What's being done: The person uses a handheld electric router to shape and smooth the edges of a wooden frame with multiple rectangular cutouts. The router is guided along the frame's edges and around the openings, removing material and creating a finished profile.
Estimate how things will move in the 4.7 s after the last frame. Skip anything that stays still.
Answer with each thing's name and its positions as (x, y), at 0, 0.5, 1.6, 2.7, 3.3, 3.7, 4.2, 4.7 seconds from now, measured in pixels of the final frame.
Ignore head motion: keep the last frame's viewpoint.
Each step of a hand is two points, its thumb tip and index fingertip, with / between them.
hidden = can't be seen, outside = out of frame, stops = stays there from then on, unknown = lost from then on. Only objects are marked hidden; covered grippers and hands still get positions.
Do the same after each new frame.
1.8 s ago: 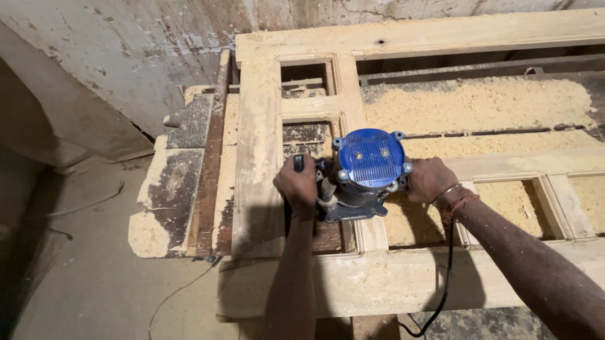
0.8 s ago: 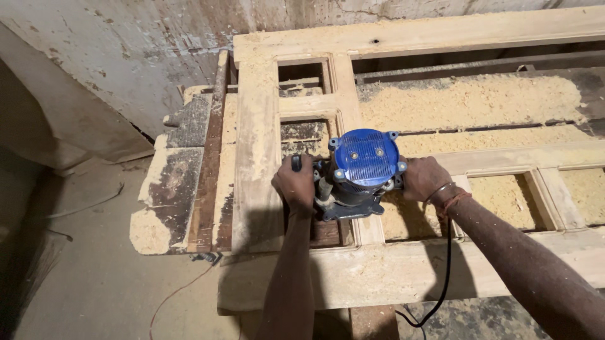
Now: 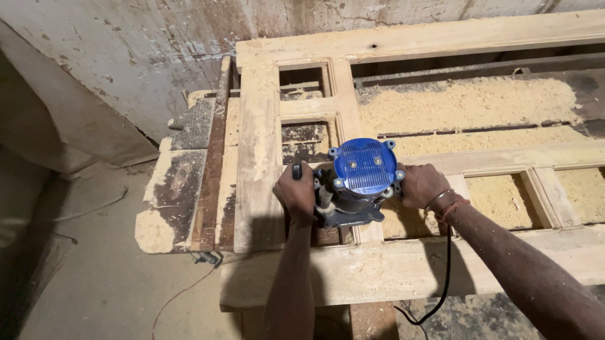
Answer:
blue-topped electric router: (357, 182) (357, 189) (362, 211) (365, 230) (323, 235) (312, 239) (275, 242) (275, 227)
left hand: (304, 161)/(301, 168) (304, 167)/(303, 174) (307, 188)/(305, 192) (310, 202)/(309, 210) (278, 213)/(274, 223) (261, 216)/(265, 230) (227, 223)/(231, 236) (228, 207)/(234, 220)
right hand: (405, 196)/(400, 171) (399, 203)/(401, 176) (386, 235)/(406, 204) (400, 249)/(412, 225) (368, 250)/(379, 229) (360, 250)/(367, 227) (334, 236)/(335, 220) (320, 236)/(333, 208)

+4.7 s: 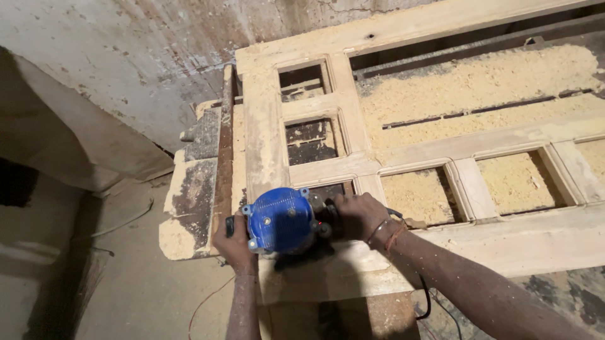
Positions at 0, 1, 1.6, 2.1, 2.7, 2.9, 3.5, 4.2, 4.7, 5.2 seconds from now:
blue-topped electric router: (285, 227) (321, 172) (327, 117) (334, 115) (342, 113) (344, 113) (351, 114) (355, 115) (359, 119) (362, 123)
left hand: (238, 212)/(245, 223) (271, 154)/(275, 169) (283, 96)/(284, 106) (290, 98)/(290, 106) (296, 96)/(295, 103) (296, 95)/(296, 104) (299, 92)/(299, 100) (302, 94)/(300, 102) (303, 99)/(303, 108) (306, 104)/(307, 113)
right hand: (330, 232)/(342, 203) (372, 191)/(381, 165) (375, 128)/(378, 110) (383, 126)/(385, 110) (390, 126)/(390, 109) (389, 126)/(389, 109) (400, 127)/(396, 109) (401, 131)/(402, 115) (404, 134)/(405, 119) (400, 144)/(408, 123)

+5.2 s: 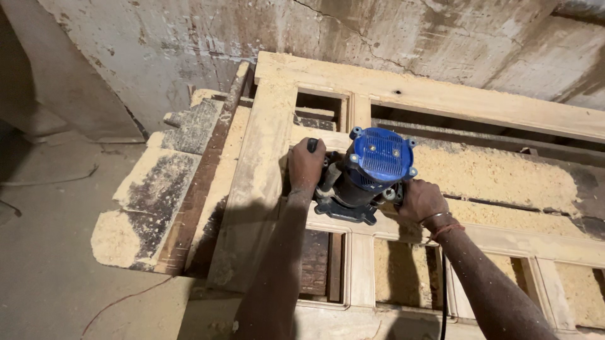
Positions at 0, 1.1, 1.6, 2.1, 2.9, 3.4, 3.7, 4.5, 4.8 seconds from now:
blue-topped electric router: (369, 175) (375, 186) (378, 193) (367, 198) (368, 209) (357, 209) (351, 206) (336, 200) (334, 199)
left hand: (323, 138)/(319, 146) (332, 143)/(328, 149) (338, 145)/(332, 152) (337, 150)/(330, 157) (336, 157)/(331, 162) (327, 157)/(320, 163) (321, 154)/(314, 160) (306, 151)/(300, 159) (305, 150)/(300, 158)
right hand: (395, 207)/(408, 189) (391, 223)/(409, 204) (401, 230)/(416, 216) (389, 243)/(411, 225) (378, 249)/(400, 240) (377, 246)/(398, 231) (376, 243)/(393, 228) (364, 239)/(383, 228) (359, 237)/(382, 225)

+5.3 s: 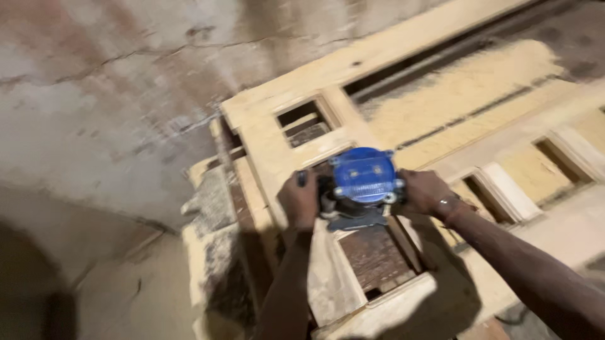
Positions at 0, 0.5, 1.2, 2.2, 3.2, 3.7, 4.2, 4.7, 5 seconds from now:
blue-topped electric router: (361, 188) (375, 179) (368, 185) (363, 190) (346, 195) (338, 197) (328, 199) (324, 197) (319, 198)
left hand: (312, 169)/(306, 176) (315, 168)/(312, 172) (310, 170)/(308, 177) (306, 178)/(307, 187) (294, 178)/(296, 189) (289, 177)/(290, 190) (285, 175)/(286, 189) (285, 171)/(286, 184) (284, 167)/(286, 179)
right hand: (394, 207)/(397, 180) (398, 200)/(403, 181) (401, 199)/(406, 184) (389, 205)/(394, 175) (386, 209)/(391, 184) (384, 214)/(389, 189) (381, 218)/(386, 196) (378, 220)/(384, 199) (369, 226)/(378, 205)

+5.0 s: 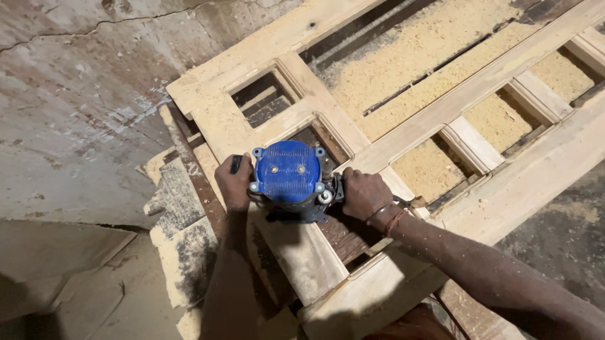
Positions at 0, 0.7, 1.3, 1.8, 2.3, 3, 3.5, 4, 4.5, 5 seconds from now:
blue-topped electric router: (289, 181) (294, 180) (337, 157) (327, 164) (302, 179) (289, 184) (287, 181) (280, 175) (275, 170) (271, 163)
left hand: (247, 153)/(251, 166) (246, 162)/(251, 176) (278, 149)/(275, 158) (268, 153)/(269, 163) (249, 172)/(252, 180) (235, 173)/(241, 183) (232, 176)/(240, 189) (227, 179)/(237, 192) (223, 173)/(233, 187) (220, 169)/(231, 182)
right hand: (345, 202)/(352, 180) (353, 188)/(351, 168) (366, 173)/(370, 139) (361, 176)/(368, 148) (345, 187)/(350, 158) (339, 194)/(347, 167) (331, 184)/(337, 153) (334, 162)/(324, 141) (330, 153)/(317, 133) (321, 154)/(314, 131)

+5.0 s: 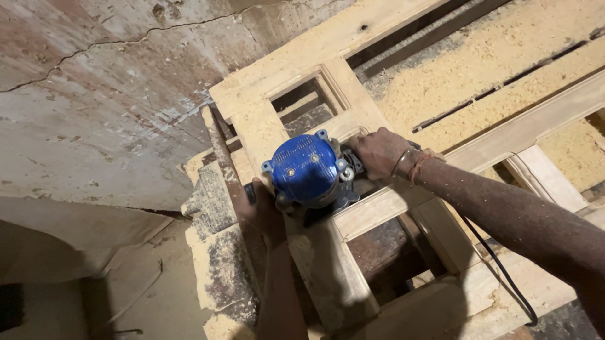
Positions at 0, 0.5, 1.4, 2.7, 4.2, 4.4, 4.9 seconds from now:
blue-topped electric router: (308, 178) (304, 171) (297, 156) (295, 149) (294, 151) (295, 150) (302, 147)
left hand: (256, 180)/(266, 194) (253, 172)/(263, 186) (247, 157)/(257, 172) (247, 147)/(252, 156) (244, 148)/(254, 161) (245, 148)/(254, 161) (251, 146)/(258, 160)
right hand: (363, 172)/(358, 146) (364, 164)/(354, 139) (355, 154)/(347, 129) (357, 147)/(348, 124) (355, 150)/(345, 124) (356, 149)/(347, 124) (344, 165)/(354, 126)

